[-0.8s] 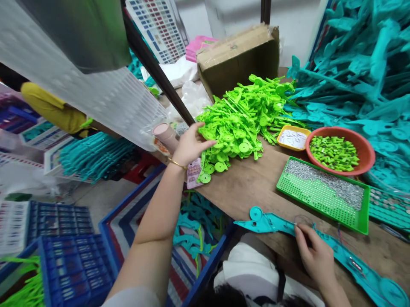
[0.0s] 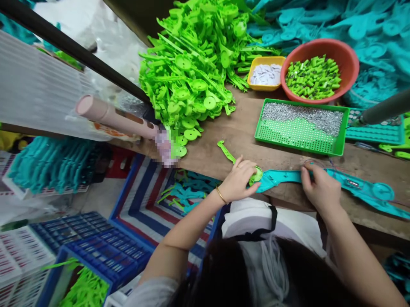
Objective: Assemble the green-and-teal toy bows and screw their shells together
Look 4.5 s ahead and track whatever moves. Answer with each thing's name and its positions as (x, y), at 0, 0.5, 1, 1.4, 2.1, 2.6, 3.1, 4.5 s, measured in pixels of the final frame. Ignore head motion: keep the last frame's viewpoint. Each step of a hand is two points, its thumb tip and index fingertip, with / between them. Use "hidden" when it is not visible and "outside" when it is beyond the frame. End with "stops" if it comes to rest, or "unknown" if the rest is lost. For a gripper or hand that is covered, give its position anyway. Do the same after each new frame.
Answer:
thin electrical wire: (310, 162) (316, 161) (320, 161) (267, 170) (247, 169) (241, 161) (236, 160) (245, 165)
left hand: (260, 186)/(258, 174) (263, 183)/(266, 172) (263, 184)/(266, 171) (258, 180)/(258, 170) (243, 169)/(244, 167) (230, 156)/(232, 157) (229, 152)/(232, 154) (242, 166)/(247, 162)
right hand: (303, 170)/(303, 165) (307, 168)/(307, 163) (308, 168)/(308, 163) (270, 172)/(269, 169) (250, 171)/(252, 172) (248, 166)/(249, 162) (237, 169)/(240, 168) (249, 166)/(247, 169)

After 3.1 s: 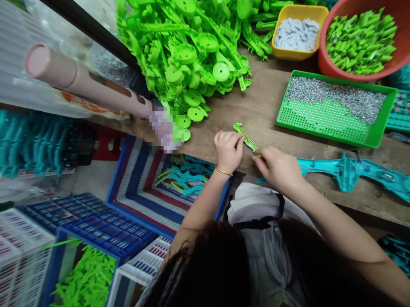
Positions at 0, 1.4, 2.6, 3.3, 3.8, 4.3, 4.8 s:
green bow limb shell, grooved half: (251, 146) (259, 155) (258, 156) stops
thin electrical wire: (251, 147) (263, 152) hidden hidden hidden hidden hidden
left hand: (243, 137)/(245, 139) (259, 153)/(264, 149) (259, 153)/(258, 154) stops
right hand: (255, 157)/(256, 155) (270, 155)/(265, 157) (266, 162)/(268, 164) (266, 159)/(269, 163) (265, 159)/(268, 161) (263, 163)/(266, 162) (270, 164)/(270, 166)

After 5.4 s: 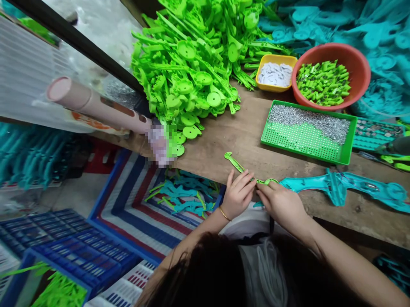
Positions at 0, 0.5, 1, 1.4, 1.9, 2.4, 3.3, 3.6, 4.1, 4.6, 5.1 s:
teal bow body shell: (335, 186) (335, 186) (335, 186) (335, 186) (337, 185) (338, 184) (331, 182) (334, 181) (347, 175) (349, 178) (349, 184)
green bow limb shell, grooved half: (247, 174) (249, 177) (251, 174) (254, 173) (257, 171) (256, 171) (256, 170) (257, 167) (263, 155) (264, 152) (263, 161)
thin electrical wire: hidden (261, 180) (260, 178) (266, 177) (281, 178) (288, 179) (297, 176) (295, 176) (290, 175) (286, 173) (280, 172)
left hand: (251, 190)/(258, 183) (252, 190)/(258, 185) (253, 183)/(258, 182) (255, 181)/(260, 180) (280, 194)/(281, 183) (290, 198)/(288, 184) (290, 197)/(288, 185) (288, 196)/(286, 183) (293, 184)/(291, 174) (296, 188)/(296, 176) (244, 155)/(245, 149)
right hand: (261, 190)/(260, 189) (274, 182)/(275, 184) (287, 181)/(288, 184) (287, 180)/(284, 181) (286, 181)/(285, 181) (297, 181)/(295, 182) (313, 179)/(313, 182) (312, 178)/(312, 181) outside unknown

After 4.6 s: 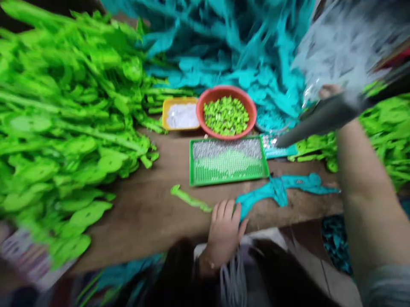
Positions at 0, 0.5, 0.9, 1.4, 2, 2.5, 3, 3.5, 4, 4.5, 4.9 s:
teal bow body shell: (277, 189) (279, 195) (279, 195) (279, 195) (279, 195) (279, 195) (279, 195) (279, 195) (280, 184) stops
green bow limb shell, grooved half: (197, 204) (195, 221) (195, 221) (189, 212) (195, 214) (193, 214) (197, 212) (200, 210) (200, 217) (204, 215) (205, 214)
translucent curved plastic insert: hidden (331, 213) (206, 213) (196, 210) (202, 214) (198, 214) (200, 214) (202, 213) (202, 219) (210, 220) (210, 219)
left hand: (244, 218)/(241, 206) (181, 212)/(181, 203) (177, 203)/(179, 186) (175, 203)/(179, 187) (183, 199)/(179, 189) (178, 198)/(179, 189) (180, 199)/(178, 189) (181, 199)/(178, 189) (177, 204)/(168, 202) (198, 214)/(196, 207) (218, 224)/(217, 215)

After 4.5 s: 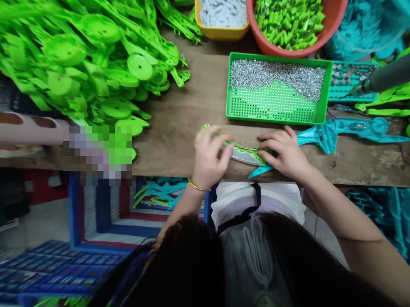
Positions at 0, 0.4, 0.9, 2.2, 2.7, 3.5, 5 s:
green bow limb shell, grooved half: (237, 147) (236, 148) (238, 150) (236, 157) stops
translucent curved plastic insert: (240, 156) (238, 156) (242, 159) (234, 165) stops
left hand: (229, 146)/(227, 139) (248, 162)/(247, 153) (251, 163)/(247, 154) (222, 122)/(221, 123) outside (79, 20)/(89, 11) (198, 99)/(187, 83)
right hand: (258, 152)/(259, 152) (258, 150)/(257, 152) (259, 151)/(257, 152) (293, 150)/(291, 144) (299, 155)/(294, 149) (289, 165)/(284, 157) (252, 159)/(250, 135)

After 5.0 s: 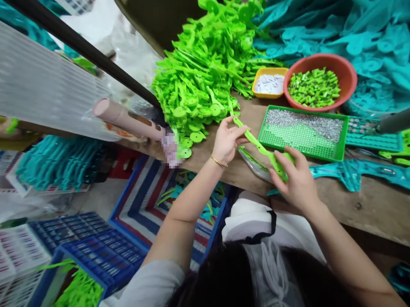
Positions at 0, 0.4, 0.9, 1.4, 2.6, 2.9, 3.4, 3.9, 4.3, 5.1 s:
translucent curved plastic insert: (255, 168) (255, 168) (257, 167) (258, 166) (264, 173) (265, 172) (264, 170) (264, 174) (260, 172) (251, 167)
green bow limb shell, cover half: (259, 146) (261, 163) (262, 164) (261, 166) (259, 168) (254, 166) (253, 165) (251, 168) stops
left hand: (243, 126)/(239, 116) (237, 142)/(238, 146) (242, 147)/(240, 149) (242, 150)/(239, 150) (257, 163)/(250, 159) (261, 166)/(253, 162) (262, 166)/(253, 162) (263, 174)/(257, 168) (269, 179)/(261, 173) (240, 162)/(239, 162)
right hand: (271, 170)/(272, 151) (274, 183)/(273, 168) (278, 183)/(275, 169) (278, 182)/(275, 171) (282, 180)/(279, 169) (271, 172)/(270, 172) (263, 169)/(270, 175) (270, 181)/(268, 178) (271, 182)/(269, 181) (252, 182)/(254, 178)

